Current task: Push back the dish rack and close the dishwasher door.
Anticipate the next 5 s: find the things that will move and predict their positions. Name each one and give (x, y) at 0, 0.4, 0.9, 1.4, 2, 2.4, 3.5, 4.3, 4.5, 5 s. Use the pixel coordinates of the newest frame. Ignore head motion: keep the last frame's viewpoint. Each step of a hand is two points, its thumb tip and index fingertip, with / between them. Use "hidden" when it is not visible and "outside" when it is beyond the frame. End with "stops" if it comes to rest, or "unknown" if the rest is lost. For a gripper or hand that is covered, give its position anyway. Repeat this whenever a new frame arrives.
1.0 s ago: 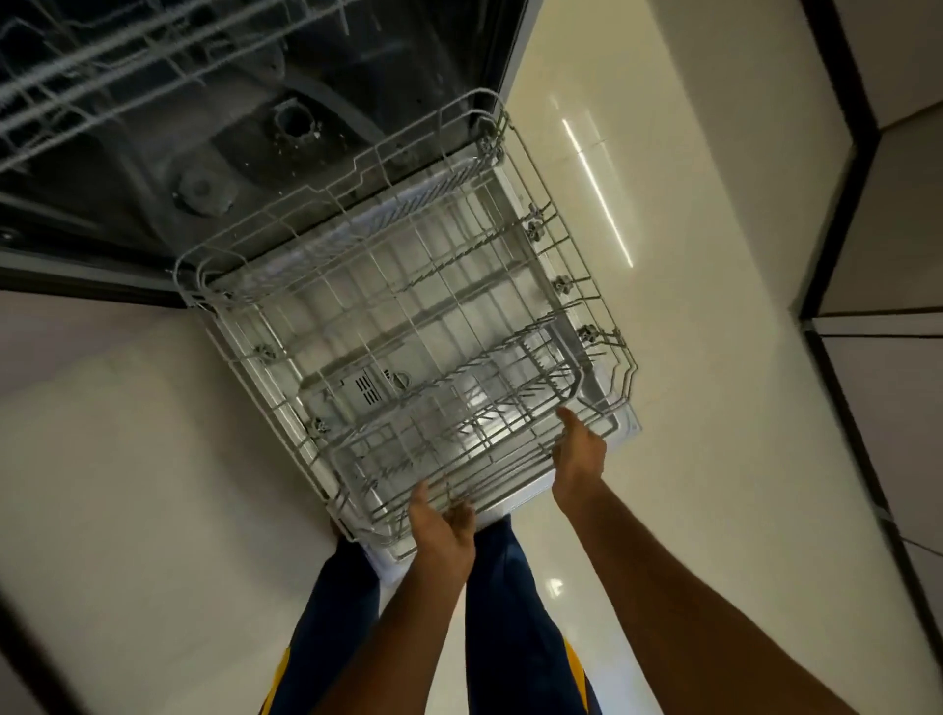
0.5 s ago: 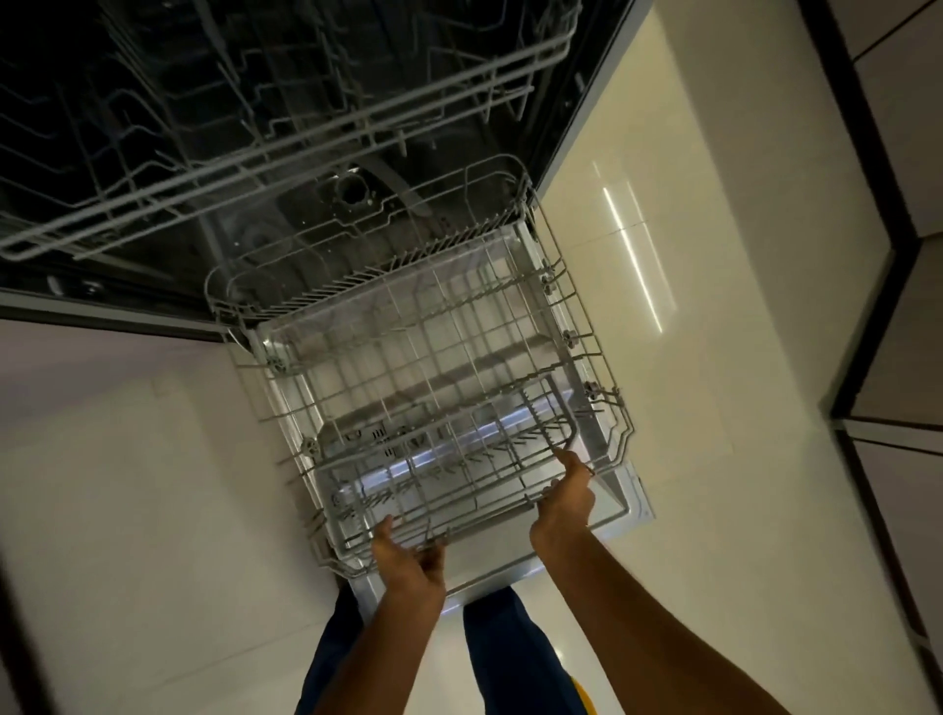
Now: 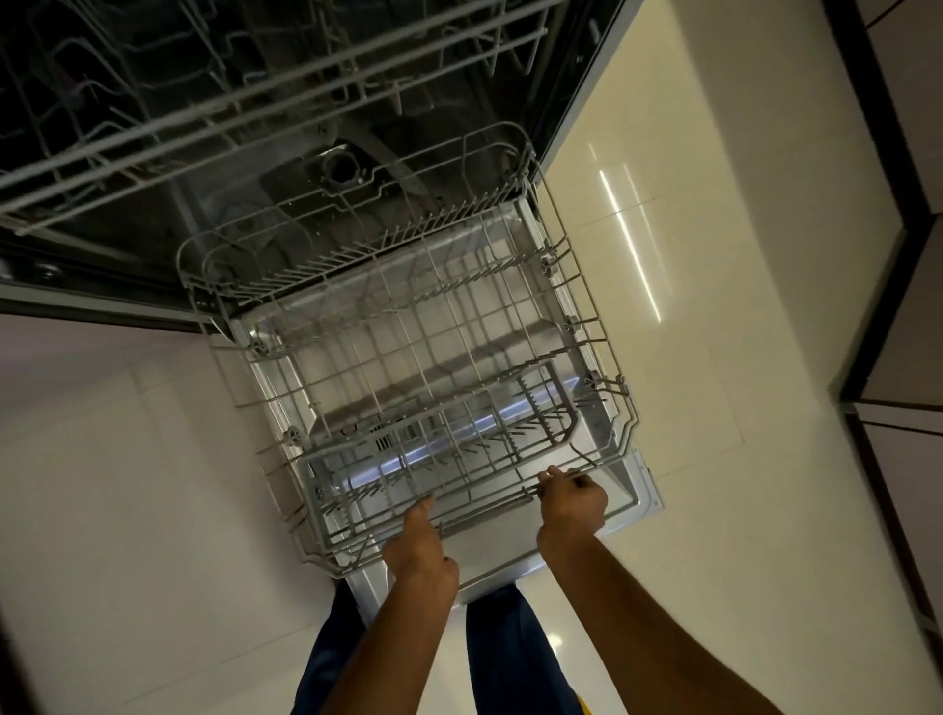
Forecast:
gray wire dish rack with wheels: (413, 354) (412, 348) (412, 351) (410, 354) (428, 358) (420, 355) (411, 351) (376, 286) (367, 274) (367, 278)
left hand: (435, 506)/(434, 514) (451, 524)/(440, 533) (411, 538)/(416, 537) (412, 541)/(400, 538) (423, 549)/(423, 540) (430, 551)/(433, 545) (269, 450)/(289, 438) (230, 374)/(253, 359) (217, 351)/(236, 345) (309, 453)/(340, 436)
right hand: (549, 476)/(556, 473) (547, 473)/(558, 469) (569, 469)/(598, 450) (569, 463)/(591, 447) (586, 461)/(604, 444) (594, 457)/(604, 448) (574, 270)/(557, 278) (549, 203)/(531, 218) (542, 192)/(533, 202) (546, 343)/(546, 349)

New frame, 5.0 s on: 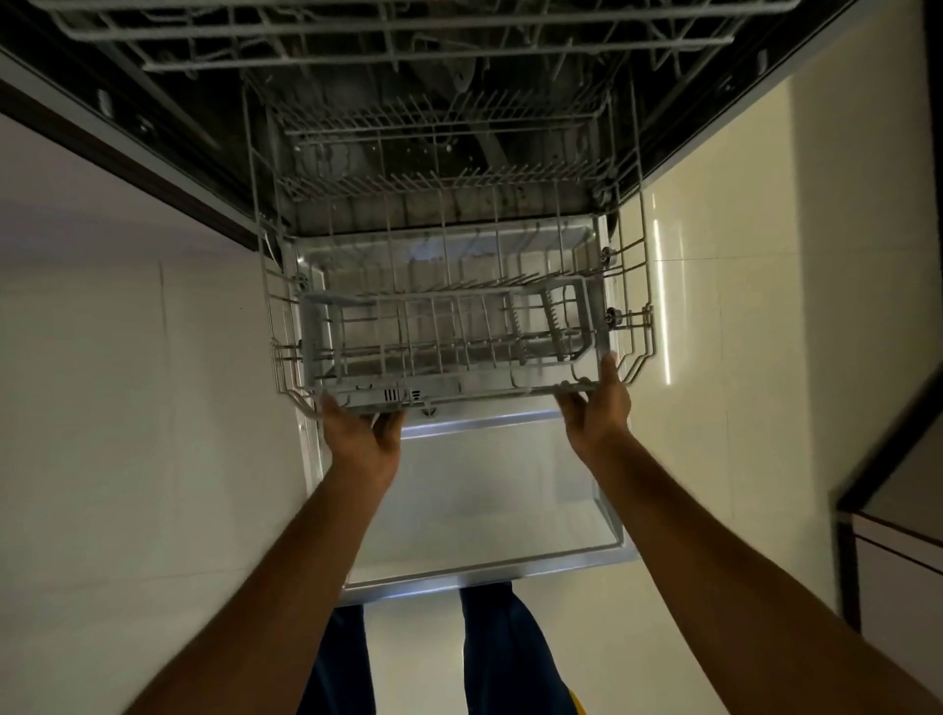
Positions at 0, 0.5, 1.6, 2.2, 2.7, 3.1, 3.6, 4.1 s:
gray wire dish rack with wheels: (451, 236) (446, 217) (438, 124) (435, 179) (435, 179) (435, 179) (435, 179) hidden
stainless steel dishwasher door: (463, 386) (463, 386) (463, 386) (463, 386) (461, 376) (462, 379) (473, 427) (453, 145)
left hand: (330, 393)/(362, 386) (371, 379)/(374, 371) (354, 222)/(348, 210) (426, 538)/(426, 538) (393, 574)/(418, 586) (397, 589)/(408, 581) outside (177, 219)/outside
right hand: (593, 359)/(587, 366) (587, 354)/(595, 346) (559, 190)/(562, 181) (499, 510)/(507, 494) (539, 552)/(532, 560) (574, 557)/(559, 559) (754, 712)/(855, 688) unknown

